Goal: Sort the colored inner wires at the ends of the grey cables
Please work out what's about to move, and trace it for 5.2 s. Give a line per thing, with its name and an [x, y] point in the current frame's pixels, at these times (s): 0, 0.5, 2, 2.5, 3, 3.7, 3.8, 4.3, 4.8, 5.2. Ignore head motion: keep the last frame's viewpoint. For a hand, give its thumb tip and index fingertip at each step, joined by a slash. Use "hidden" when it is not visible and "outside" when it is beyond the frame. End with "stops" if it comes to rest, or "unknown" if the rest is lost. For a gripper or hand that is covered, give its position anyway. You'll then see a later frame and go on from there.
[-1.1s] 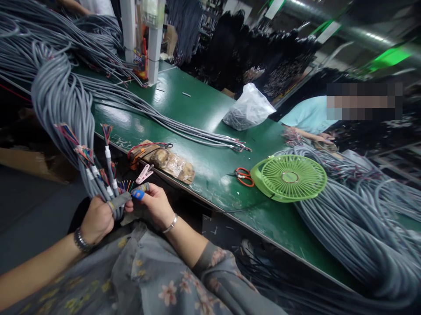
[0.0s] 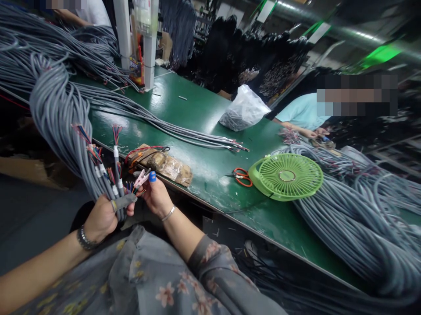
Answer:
left hand: [139, 196]/[128, 197] [137, 200]/[125, 200] [132, 200]/[118, 198] [138, 194]/[127, 192] [131, 200]/[119, 199] [135, 195]/[125, 193] [134, 197]/[121, 195] [131, 194]/[120, 191] [130, 191]/[121, 192] [128, 192]/[118, 192]

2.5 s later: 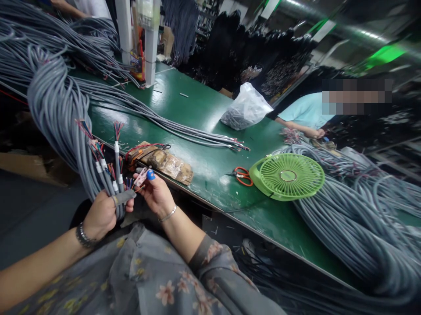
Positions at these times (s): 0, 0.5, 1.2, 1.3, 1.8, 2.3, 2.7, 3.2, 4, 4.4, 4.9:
left hand: [138, 192]/[127, 190] [131, 198]/[118, 197] [135, 193]/[124, 191] [134, 195]/[121, 193] [131, 192]/[120, 189] [130, 189]/[121, 189] [128, 190]/[118, 189] [124, 192]/[111, 192] [133, 203]/[118, 200] [135, 205]/[122, 205] [132, 197]/[120, 196]
right hand: [141, 164]/[138, 173] [139, 164]/[139, 177] [145, 161]/[138, 174] [146, 160]/[138, 175] [141, 164]/[137, 175] [142, 161]/[139, 172] [141, 161]/[139, 173] [144, 165]/[137, 181] [126, 188]/[136, 194] [125, 187]/[135, 194] [146, 165]/[139, 183]

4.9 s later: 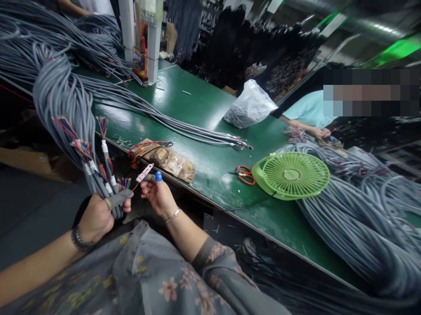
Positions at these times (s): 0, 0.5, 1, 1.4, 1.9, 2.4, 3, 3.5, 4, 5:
bundle of grey cables with colored wire ends: [71, 131] [72, 130] [71, 130] [67, 135] [63, 149] [62, 151] [61, 144] [69, 132] [73, 125] [72, 123]
left hand: [134, 194]/[122, 193] [133, 182]/[125, 185] [131, 193]/[120, 193] [132, 195]/[123, 194] [139, 211]/[123, 213] [127, 210]/[111, 212] [122, 204]/[117, 199] [140, 199]/[132, 202] [146, 209]/[136, 207] [139, 201]/[127, 198]
right hand: [148, 163]/[141, 180] [145, 159]/[140, 171] [156, 163]/[146, 174] [148, 169]/[149, 182] [126, 202]/[132, 198] [135, 201]/[139, 198] [118, 212]/[126, 209] [129, 194]/[137, 195] [126, 201]/[137, 196] [119, 192]/[133, 191]

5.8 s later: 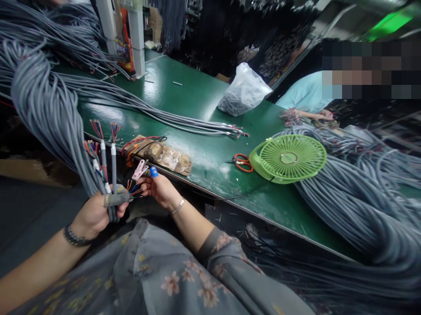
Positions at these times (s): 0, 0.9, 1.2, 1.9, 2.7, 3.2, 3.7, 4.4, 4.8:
bundle of grey cables with colored wire ends: [57, 123] [57, 124] [56, 126] [57, 127] [54, 127] [54, 127] [53, 127] [53, 132] [55, 135]
left hand: [135, 197]/[123, 197] [137, 194]/[129, 192] [139, 197]/[125, 202] [139, 190]/[128, 196] [134, 190]/[124, 192] [135, 193]/[126, 195] [136, 189]/[125, 194] [135, 194]/[124, 199] [141, 202]/[131, 201]
right hand: [142, 160]/[139, 178] [145, 152]/[136, 171] [140, 157]/[137, 173] [140, 151]/[133, 168] [139, 157]/[133, 168] [147, 153]/[135, 169] [136, 157]/[137, 171] [138, 164]/[132, 182] [122, 196]/[133, 192]

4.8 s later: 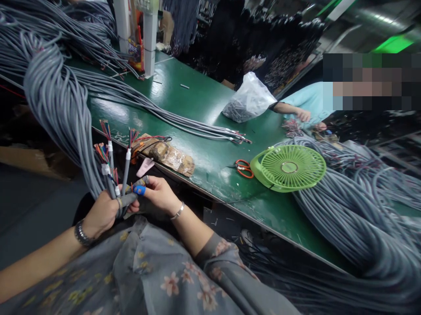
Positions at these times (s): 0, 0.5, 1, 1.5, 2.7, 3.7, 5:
left hand: [143, 199]/[132, 197] [143, 191]/[131, 193] [137, 188]/[126, 191] [141, 187]/[130, 187] [137, 183]/[130, 186] [135, 185]/[126, 187] [135, 181]/[127, 183]
right hand: [125, 192]/[135, 189] [128, 184]/[139, 187] [139, 172]/[144, 183] [143, 155]/[143, 172] [142, 153]/[138, 167] [142, 157]/[139, 168] [140, 156]/[140, 170]

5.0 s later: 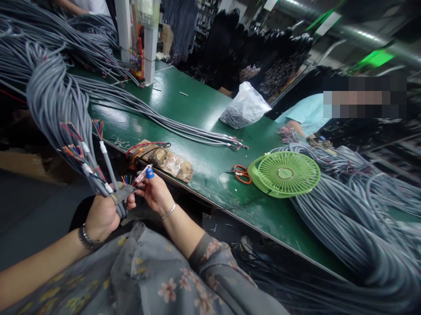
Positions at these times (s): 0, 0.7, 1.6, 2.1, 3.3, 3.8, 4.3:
left hand: [135, 187]/[126, 189] [133, 189]/[128, 191] [143, 203]/[130, 207] [138, 192]/[127, 194] [138, 195]/[125, 198] [141, 205]/[131, 204] [139, 195]/[126, 195]
right hand: [139, 161]/[139, 175] [142, 164]/[138, 170] [127, 198]/[135, 194] [148, 162]/[142, 178] [137, 179]/[136, 189] [125, 195]/[136, 196] [128, 192]/[137, 194]

